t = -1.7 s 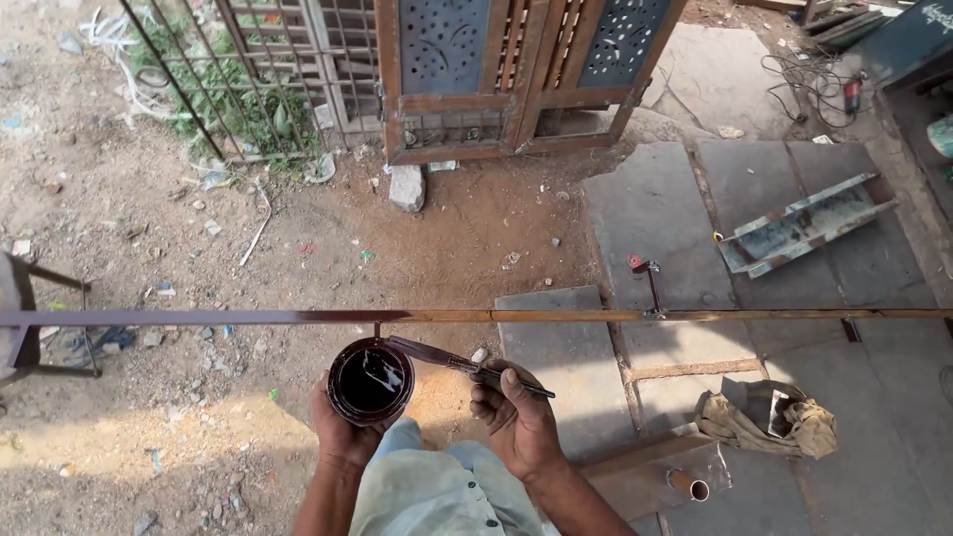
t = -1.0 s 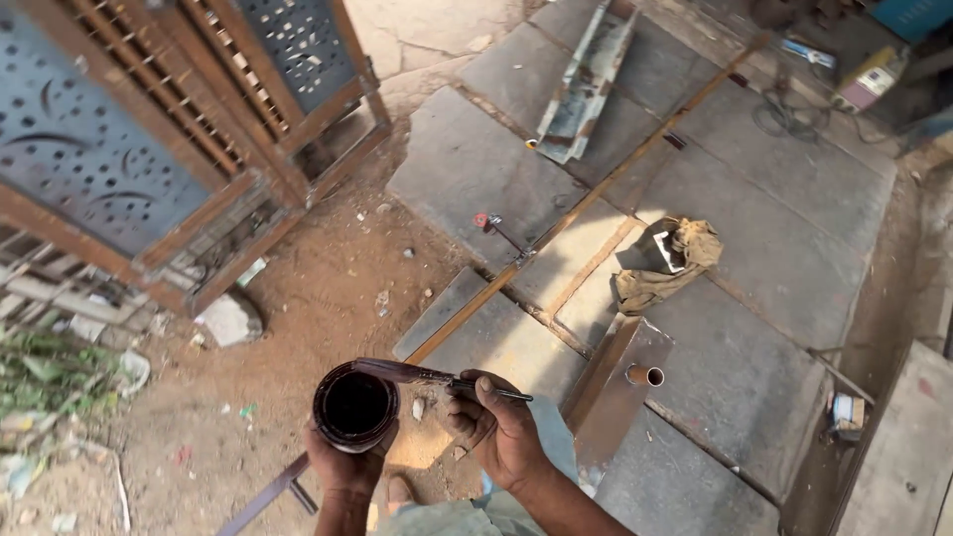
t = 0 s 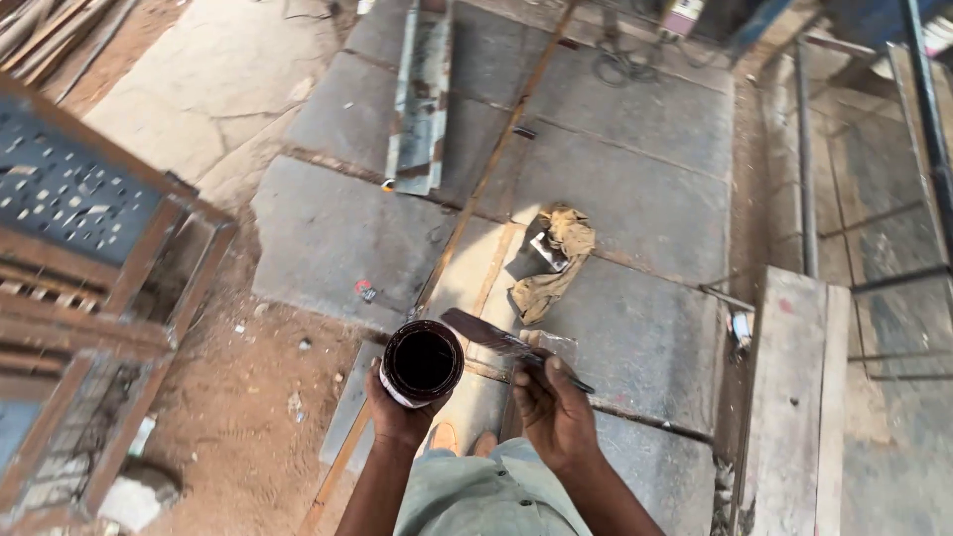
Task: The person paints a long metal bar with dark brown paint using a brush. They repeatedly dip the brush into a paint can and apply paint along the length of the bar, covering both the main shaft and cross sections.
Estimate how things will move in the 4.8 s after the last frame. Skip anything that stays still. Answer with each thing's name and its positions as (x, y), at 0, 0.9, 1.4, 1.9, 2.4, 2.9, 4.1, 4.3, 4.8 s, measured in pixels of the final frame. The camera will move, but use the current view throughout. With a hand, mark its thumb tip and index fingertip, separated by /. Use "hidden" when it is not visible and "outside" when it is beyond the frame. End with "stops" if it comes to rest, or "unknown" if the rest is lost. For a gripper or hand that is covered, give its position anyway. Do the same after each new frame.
can of dark brown paint: (423, 363) (450, 341) (458, 352) (597, 311) (655, 328) (709, 451) outside outside outside
paintbrush with dark handle: (514, 347) (615, 319) (609, 297) (761, 353) outside outside outside outside (230, 504)
left hand: (370, 363)/(413, 343) (404, 334)/(443, 323) (417, 342)/(450, 330) (571, 283)/(608, 289) (654, 295)/(676, 322) (718, 406)/(731, 449) outside outside outside
right hand: (557, 364)/(538, 358) (651, 351)/(632, 340) (652, 326)/(631, 319) (799, 400)/(776, 383) outside outside outside outside (246, 449)/(252, 479)

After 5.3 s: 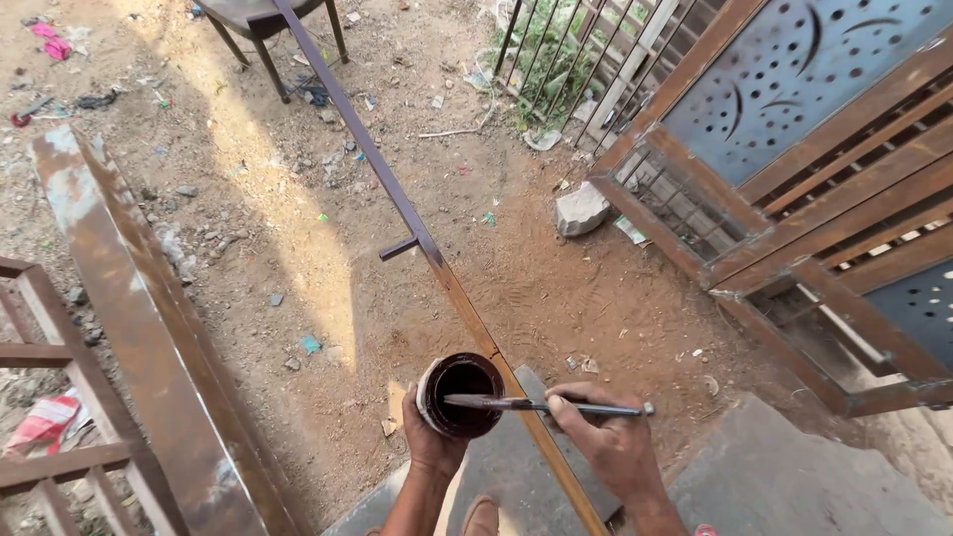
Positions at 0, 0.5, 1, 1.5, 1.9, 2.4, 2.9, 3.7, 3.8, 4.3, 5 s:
can of dark brown paint: (460, 396) (449, 374) (421, 393) (409, 399) (407, 412) (396, 415) (397, 411) (394, 406) stops
paintbrush with dark handle: (529, 405) (464, 378) (430, 396) (430, 405) (438, 405) (426, 425) (442, 392) (423, 309) (416, 302) (398, 274) (437, 305)
left hand: (409, 377)/(450, 357) (412, 368)/(448, 347) (383, 392)/(419, 366) (367, 405)/(397, 377) (363, 416)/(395, 388) (354, 421)/(386, 391) (353, 419)/(381, 388) (353, 414)/(380, 387) (352, 418)/(379, 390) (348, 403)/(373, 377) (347, 412)/(373, 387)
right hand: (557, 402)/(554, 394) (458, 379)/(467, 364) (429, 402)/(431, 385) (438, 412)/(436, 394) (446, 413)/(442, 396) (445, 431)/(429, 438) (461, 401)/(449, 398) (424, 324)/(418, 321) (415, 323)/(414, 322) (402, 303)/(406, 302) (423, 336)/(429, 330)

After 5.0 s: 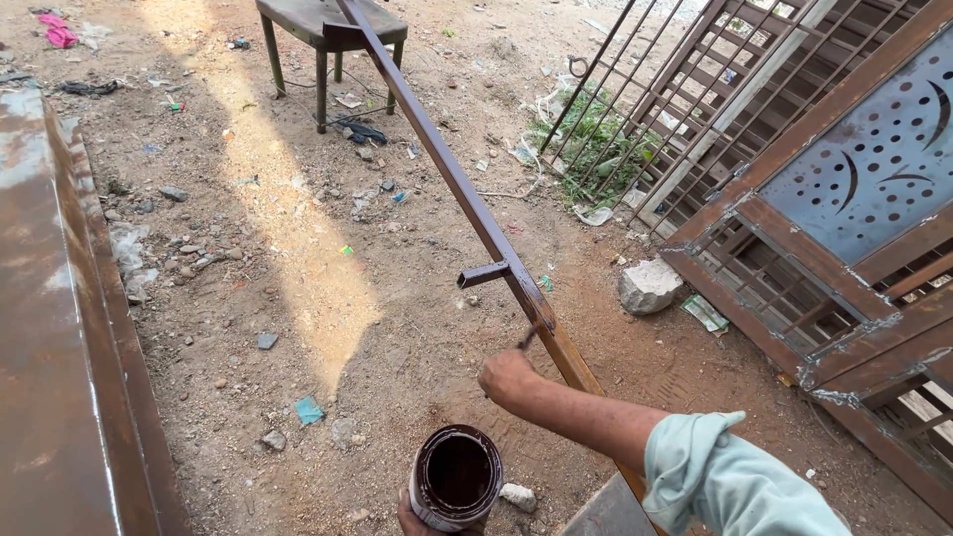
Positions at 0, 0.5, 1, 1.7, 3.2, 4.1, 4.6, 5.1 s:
can of dark brown paint: (456, 476) (446, 479) (437, 486) (444, 483) (476, 493) (492, 504) (524, 520) (509, 518)
paintbrush with dark handle: (527, 338) (571, 380) (484, 330) hidden (627, 472) (651, 521) outside outside
left hand: (394, 484)/(431, 449) (389, 492)/(424, 453) (377, 501)/(413, 460) (385, 499)/(421, 455) (423, 506)/(455, 457) (444, 511)/(478, 460) (485, 522)/(515, 473) (471, 523)/(504, 473)
right hand: (503, 381)/(510, 374) (555, 445)/(559, 431) (501, 324)/(504, 329) (569, 487)/(571, 478) outside outside outside outside

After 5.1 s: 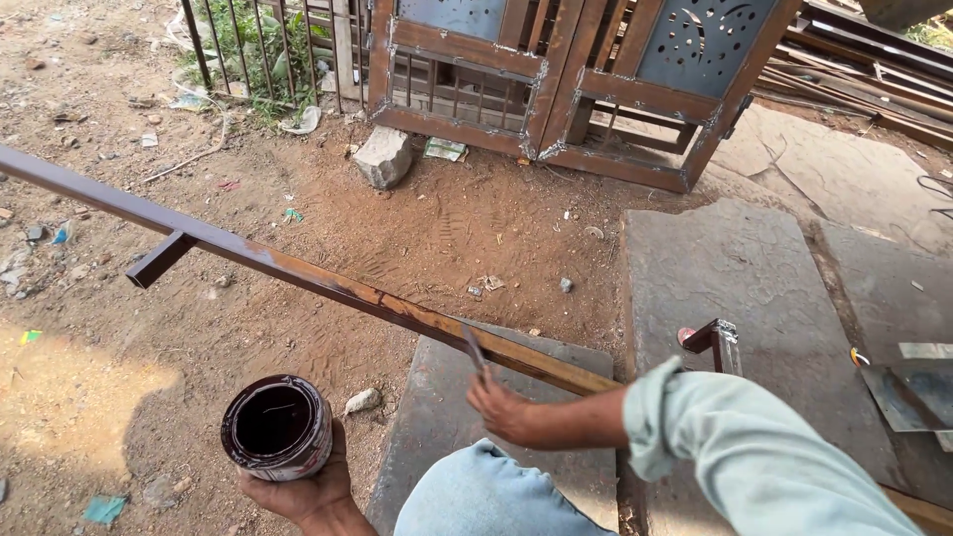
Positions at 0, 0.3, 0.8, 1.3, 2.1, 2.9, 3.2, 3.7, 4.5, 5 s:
can of dark brown paint: (277, 427) (292, 417) (332, 384) (330, 386) (326, 377) (326, 374) (319, 372) (311, 375) (288, 403) (285, 405)
paintbrush with dark handle: (476, 357) (595, 405) (438, 356) (592, 398) (340, 342) (365, 308) (362, 337) (368, 321) (394, 292) (494, 313)
left hand: (228, 462)/(256, 400) (243, 447)/(274, 385) (283, 391)/(313, 340) (275, 402)/(313, 349) (248, 400)/(277, 347) (250, 398)/(281, 348) (245, 398)/(285, 351) (239, 406)/(280, 354) (214, 437)/(254, 381) (213, 437)/(252, 381)
right hand: (504, 420)/(499, 400) (623, 483)/(598, 457) (456, 421)/(444, 402) (611, 472)/(603, 450) (344, 354)/(330, 346) (378, 298)/(369, 290) (385, 347)/(369, 352) (402, 319)/(387, 321) (409, 292)/(400, 284) (492, 302)/(496, 294)

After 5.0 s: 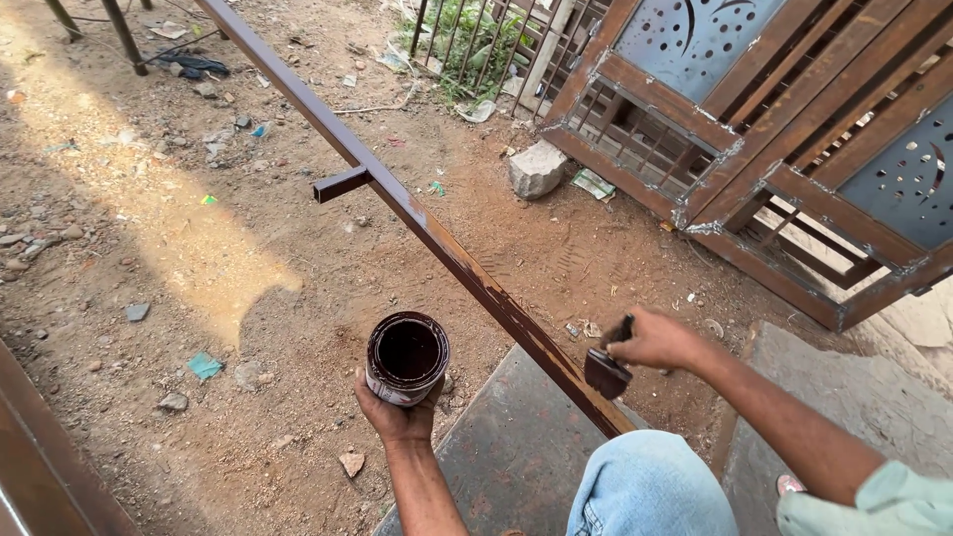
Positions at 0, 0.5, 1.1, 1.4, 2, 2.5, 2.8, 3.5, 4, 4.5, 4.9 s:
can of dark brown paint: (407, 357) (398, 377) (383, 387) (378, 390) (379, 401) (401, 389) (429, 392) (432, 389) (425, 393) (435, 390) (441, 387)
paintbrush with dark handle: (610, 362) (435, 218) (489, 279) (531, 301) (473, 267) (708, 523) (598, 405) (686, 501) (630, 428) (644, 462) outside
left hand: (345, 356)/(386, 321) (334, 378)/(372, 345) (328, 395)/(364, 366) (322, 398)/(359, 368) (326, 406)/(363, 373) (375, 367)/(409, 350) (398, 366)/(434, 344) (402, 371)/(435, 353) (404, 375)/(436, 360) (405, 372)/(441, 353) (420, 365)/(450, 355)
right hand: (615, 350)/(619, 343) (432, 216)/(421, 212) (510, 290)/(496, 288) (529, 294)/(522, 299) (479, 277)/(469, 274) outside (599, 411)/(580, 409) (702, 529)/(681, 509) (637, 440)/(622, 433) (662, 501)/(647, 483) outside

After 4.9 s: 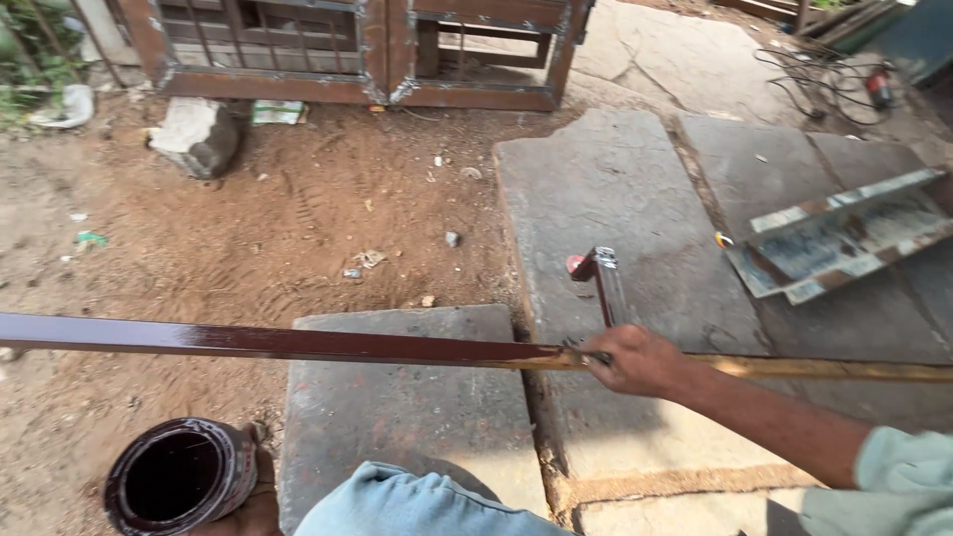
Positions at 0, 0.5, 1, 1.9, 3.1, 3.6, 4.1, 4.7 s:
can of dark brown paint: (180, 476) (172, 482) (172, 481) (173, 482) (181, 473) (175, 481) (156, 498) (175, 488)
paintbrush with dark handle: (582, 354) (582, 330) (494, 341) (598, 347) (422, 389) (638, 391) (453, 386) hidden
left hand: (122, 488)/(169, 436) (114, 493)/(160, 437) (103, 501)/(151, 439) (108, 501)/(156, 437) (83, 530)/(136, 452) outside/(143, 456) outside/(133, 458) (90, 526)/(144, 447)
right hand: (594, 365)/(586, 353) (578, 340)/(590, 331) (499, 344)/(491, 331) (601, 347)/(600, 344) (441, 420)/(424, 417) (647, 436)/(626, 416) (449, 424)/(437, 421) (511, 434)/(518, 433)

